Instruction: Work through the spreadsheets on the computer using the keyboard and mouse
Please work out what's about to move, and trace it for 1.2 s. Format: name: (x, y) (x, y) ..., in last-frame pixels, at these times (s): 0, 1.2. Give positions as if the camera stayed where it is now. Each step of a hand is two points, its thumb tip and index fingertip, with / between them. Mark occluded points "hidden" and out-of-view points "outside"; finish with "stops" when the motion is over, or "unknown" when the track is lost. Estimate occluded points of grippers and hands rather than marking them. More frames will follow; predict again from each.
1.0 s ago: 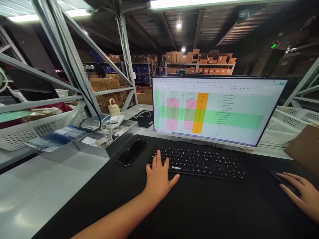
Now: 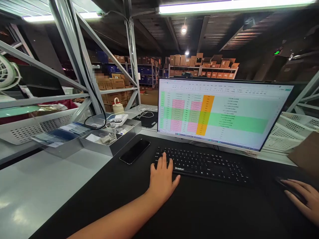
right hand: (288, 194)/(281, 180) (240, 165)/(237, 158)

